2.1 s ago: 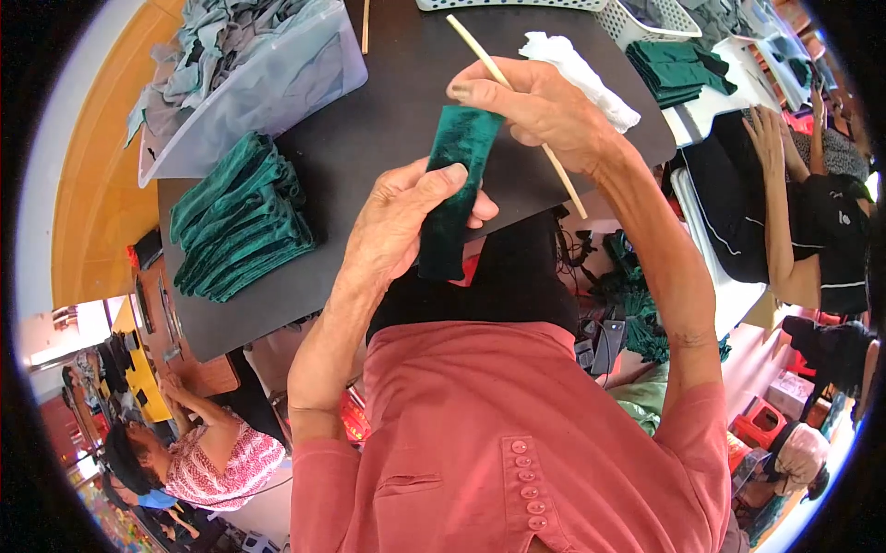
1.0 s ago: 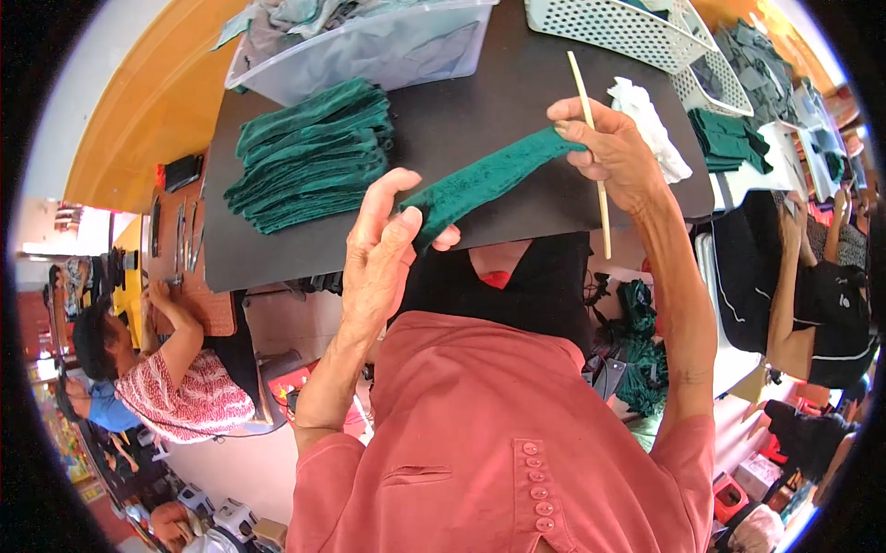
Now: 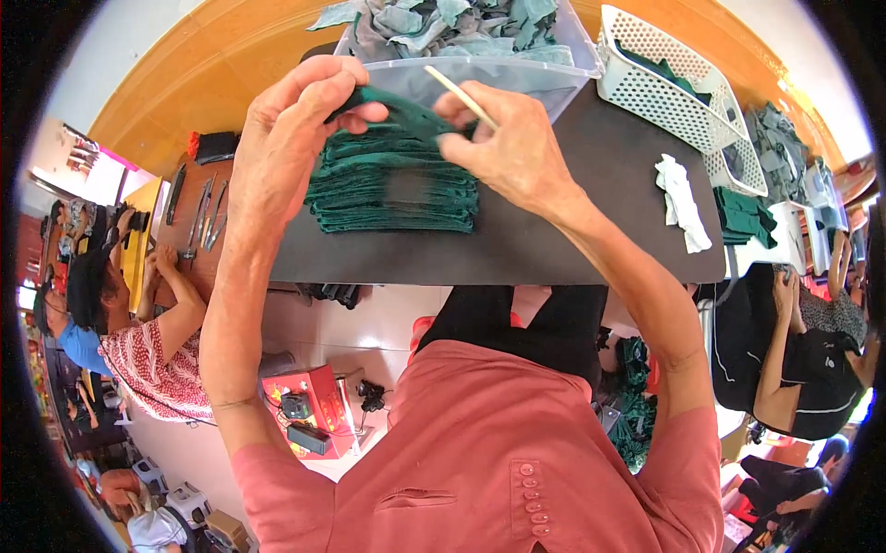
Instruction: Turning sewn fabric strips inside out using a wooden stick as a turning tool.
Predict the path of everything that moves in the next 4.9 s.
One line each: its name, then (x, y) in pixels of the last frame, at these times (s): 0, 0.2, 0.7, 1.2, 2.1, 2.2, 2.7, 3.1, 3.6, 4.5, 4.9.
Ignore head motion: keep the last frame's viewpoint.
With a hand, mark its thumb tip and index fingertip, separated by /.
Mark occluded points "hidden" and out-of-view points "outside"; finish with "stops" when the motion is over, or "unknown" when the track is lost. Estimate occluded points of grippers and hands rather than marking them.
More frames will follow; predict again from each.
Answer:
green velvet fabric strip: (401, 109) (397, 113) (390, 170) (396, 186) hidden hidden hidden hidden hidden hidden hidden
pale wooden turning stick: (478, 111) (510, 118) (491, 185) (507, 201) (515, 216) (515, 217) (552, 165) (629, 173) (645, 200) stops
left hand: (339, 73)/(363, 78) (324, 103)/(337, 103) (322, 174)/(323, 162) (332, 191)/(330, 172) (338, 201)/(330, 165) (342, 197)/(337, 163) (406, 191)/(426, 168) (619, 255)/(641, 245) (683, 214)/(692, 204) (433, 7)/(424, 2) outside
right hand: (446, 146)/(447, 116) (478, 128)/(473, 117) (452, 191)/(444, 173) (456, 221)/(463, 201) (462, 220)/(460, 182) (461, 220)/(459, 182) (569, 191)/(580, 151) (609, 148)/(616, 149) (668, 197)/(674, 190) (676, 199)/(697, 173) (647, 194)/(671, 161)

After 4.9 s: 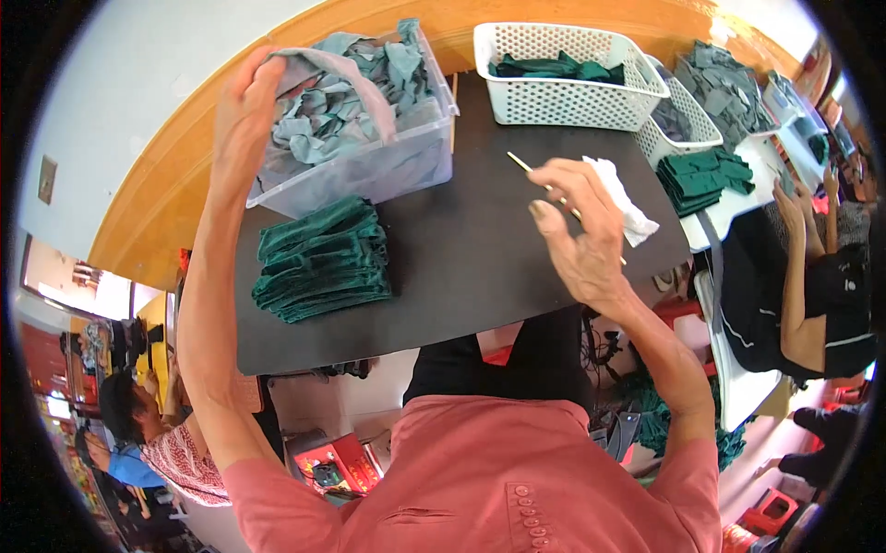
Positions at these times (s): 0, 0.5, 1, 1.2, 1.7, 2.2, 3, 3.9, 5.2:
grey-backed green fabric strip: (343, 69) (505, 289) (547, 299) (535, 325) (545, 321) (536, 317) (520, 292) (525, 288) (516, 250)
left hand: (283, 61)/(298, 61) (492, 218)/(485, 234) (512, 231)/(512, 236) (604, 194)/(599, 171) (605, 197)/(596, 183) (520, 304)/(518, 320) (517, 285)/(520, 276) (517, 287)/(522, 287) (518, 283)/(524, 275)
right hand: (534, 216)/(545, 173) (522, 298)/(515, 278) (554, 293)/(547, 290) (545, 329)/(541, 323) (556, 328)/(551, 325) (544, 316)/(537, 308) (531, 292)/(529, 275) (539, 281)/(536, 268) (534, 275)/(537, 259)

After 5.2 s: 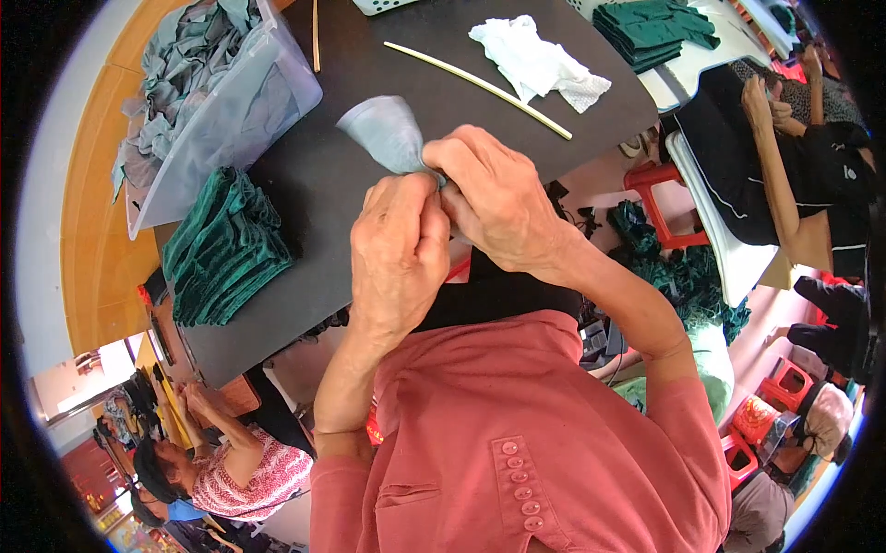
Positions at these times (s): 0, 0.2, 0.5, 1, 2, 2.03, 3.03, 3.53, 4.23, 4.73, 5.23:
grey-backed green fabric strip: (413, 160) (444, 170) (430, 184) (449, 194) (463, 184) (464, 182) (465, 188) (472, 195) (477, 206) (479, 209) (482, 196)
left hand: (429, 200)/(432, 188) (415, 211)/(398, 185) (440, 222)/(450, 231) (482, 249)/(476, 265) (447, 191)/(445, 219) (446, 188)/(445, 215) (423, 149)/(446, 168) (443, 179)/(450, 209) (449, 194)/(437, 220) (442, 189)/(439, 208) (451, 188)/(441, 212)
right hand: (449, 184)/(442, 164) (454, 167)/(449, 150) (438, 171)/(431, 158) (425, 169)/(425, 120) (439, 177)/(451, 146) (439, 177)/(451, 147) (444, 160)/(471, 146) (443, 177)/(454, 150) (446, 179)/(459, 143) (441, 187)/(443, 158) (445, 173)/(458, 146)

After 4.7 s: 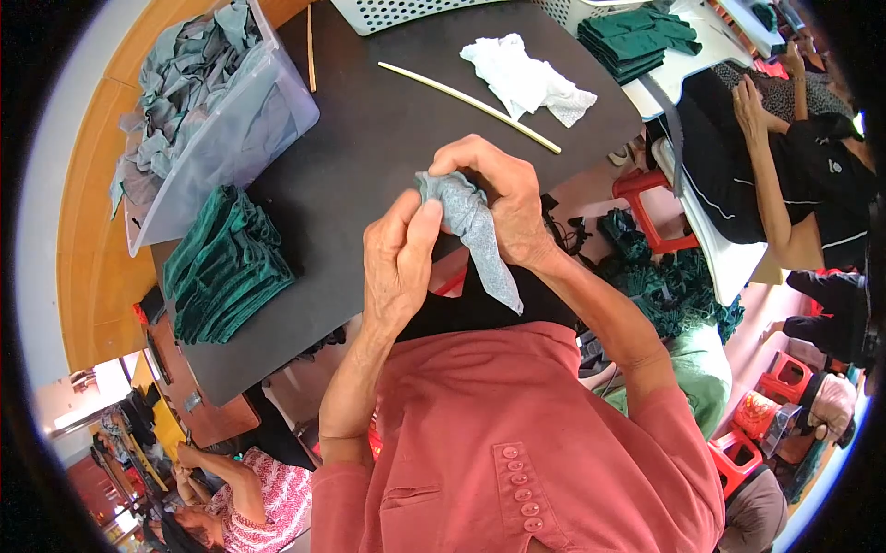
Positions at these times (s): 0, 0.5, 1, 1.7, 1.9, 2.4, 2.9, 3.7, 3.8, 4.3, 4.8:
grey-backed green fabric strip: (473, 224) (477, 212) (435, 165) (426, 203) (401, 263) (406, 200) (414, 207) (462, 209) (462, 214) (453, 198) (428, 206)
left hand: (438, 206)/(436, 224) (446, 205)/(437, 228) (408, 163)/(405, 168) (428, 183)/(416, 182) (444, 212)/(429, 201) (371, 218)/(368, 174) (375, 225)/(383, 199) (394, 212)/(407, 203) (405, 225)/(411, 222) (420, 234)/(416, 248) (406, 261)/(397, 255)
right hand: (436, 204)/(438, 176) (440, 191)/(452, 164) (437, 160)/(429, 137) (445, 214)/(440, 194) (447, 272)/(383, 258) (484, 182)/(397, 160) (467, 193)/(393, 171) (441, 285)/(423, 267) (440, 278)/(436, 271) (445, 259)/(464, 260) (473, 177)/(457, 165)

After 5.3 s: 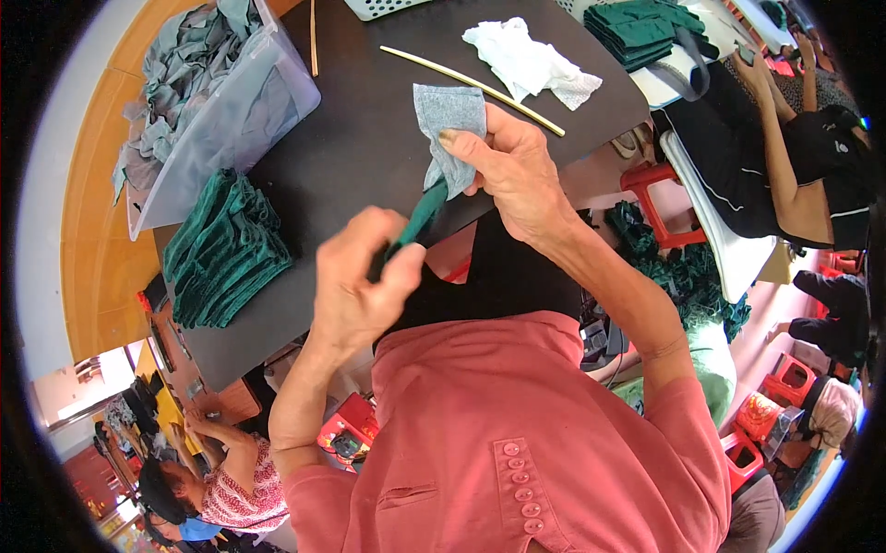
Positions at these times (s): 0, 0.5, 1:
grey-backed green fabric strip: (443, 173) (420, 160) (408, 173)
left hand: (418, 263)/(409, 247) (421, 196)/(432, 181) (425, 206)/(430, 199)
right hand: (446, 137)/(435, 122) (463, 146)/(478, 121) (436, 189)/(431, 175)

